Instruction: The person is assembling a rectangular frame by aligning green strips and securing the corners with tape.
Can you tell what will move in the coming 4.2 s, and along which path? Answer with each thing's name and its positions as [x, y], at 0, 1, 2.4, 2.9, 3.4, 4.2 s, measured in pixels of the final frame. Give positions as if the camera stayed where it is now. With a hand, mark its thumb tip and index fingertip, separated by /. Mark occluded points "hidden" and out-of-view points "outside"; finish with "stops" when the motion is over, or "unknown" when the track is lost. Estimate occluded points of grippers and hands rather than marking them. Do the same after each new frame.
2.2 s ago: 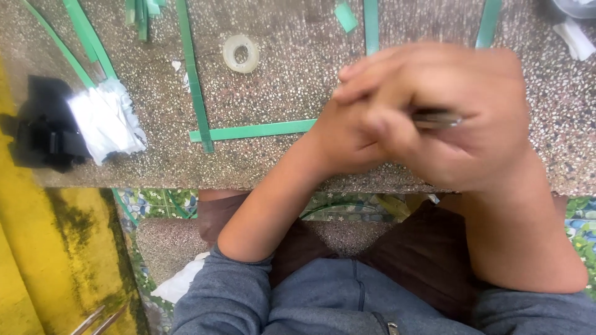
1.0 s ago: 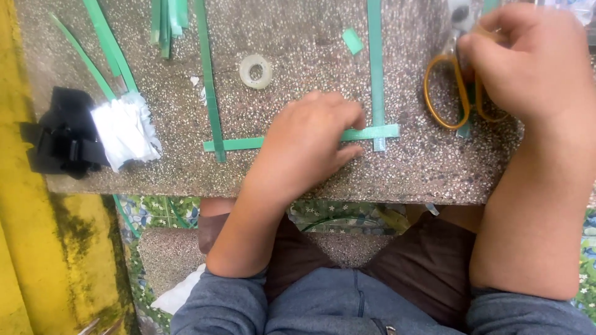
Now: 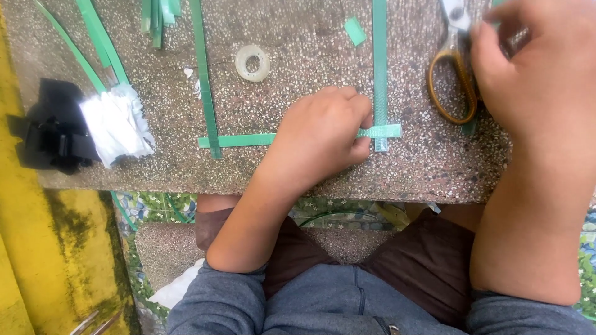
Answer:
U-shaped frame of taped green strips: [270, 140] [269, 138] [316, 131] [316, 138] [318, 151] [323, 157]
left hand: [359, 136]/[357, 131] [364, 133]/[363, 123] [376, 130]/[375, 122] [376, 137]/[372, 130] [380, 155]/[375, 143] [239, 89]/[206, 51]
right hand: [482, 20]/[483, 33] [436, 74]/[425, 68] [406, 69]/[405, 85] [415, 62]/[412, 71] [411, 71]/[412, 58] [413, 75]/[419, 49]

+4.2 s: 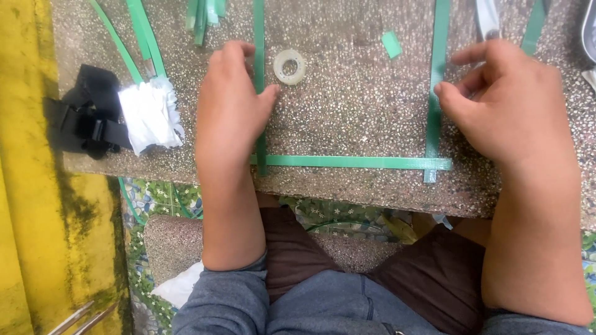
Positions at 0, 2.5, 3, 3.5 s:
U-shaped frame of taped green strips: [349, 162] [367, 194] [367, 185] [367, 185]
single long green strip: [534, 30] [534, 30] [537, 57] [559, 62]
left hand: [276, 89]/[249, 51] [294, 102]/[293, 82] [290, 92]/[286, 70] [289, 92]/[287, 68]
right hand: [447, 89]/[454, 65] [538, 25]/[546, 11] [526, 83]/[553, 61] [547, 92]/[575, 77]

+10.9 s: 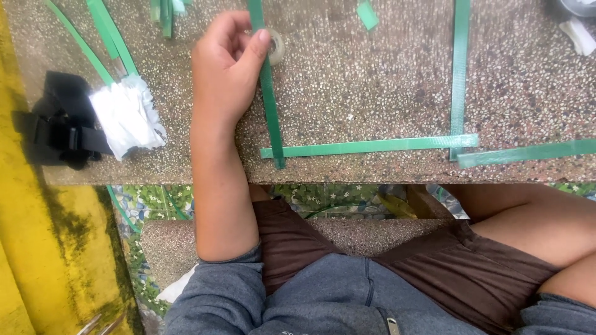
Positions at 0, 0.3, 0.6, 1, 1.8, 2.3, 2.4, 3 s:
U-shaped frame of taped green strips: [370, 146] [371, 147] [369, 146] [368, 148] [368, 148] [371, 154] [373, 157] [401, 173]
single long green strip: [559, 151] [521, 143] [485, 136] [421, 124] [408, 121] outside outside outside
left hand: [267, 34]/[264, 31] [267, 33]/[263, 31] [265, 33]/[264, 30] [265, 34]/[263, 32] [266, 35]/[260, 30] [273, 43]/[265, 16] [263, 42]/[265, 34] [283, 54]/[289, 58]

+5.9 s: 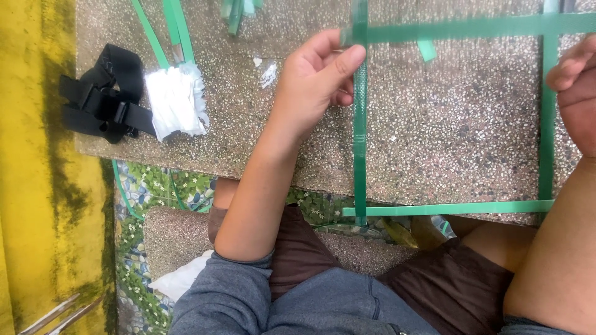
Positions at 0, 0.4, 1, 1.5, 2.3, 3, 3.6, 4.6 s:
single long green strip: [489, 28] [488, 43] [483, 31] [470, 30] hidden hidden [462, 42] [453, 47]
left hand: [362, 52]/[363, 48] [366, 57]/[362, 59] [366, 55]/[366, 61] [364, 57]/[360, 62] [363, 56]/[365, 30] [362, 56]/[367, 54] stops
right hand: outside [538, 49]/[509, 39] [497, 32]/[477, 54] [495, 26]/[474, 54] [494, 40]/[459, 44] [569, 26]/[540, 30] [509, 28]/[482, 28] [499, 28]/[484, 30]

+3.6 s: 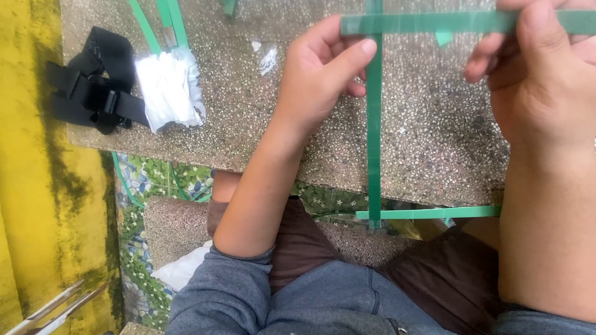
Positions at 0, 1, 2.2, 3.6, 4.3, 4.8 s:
single long green strip: [484, 22] [475, 28] [472, 24] [454, 26] hidden hidden
right hand: [541, 6]/[507, 7] [527, 6]/[509, 8] [529, 6]/[515, 12] [530, 8]/[505, 22] [531, 23]/[493, 54] [527, 25]/[487, 57]

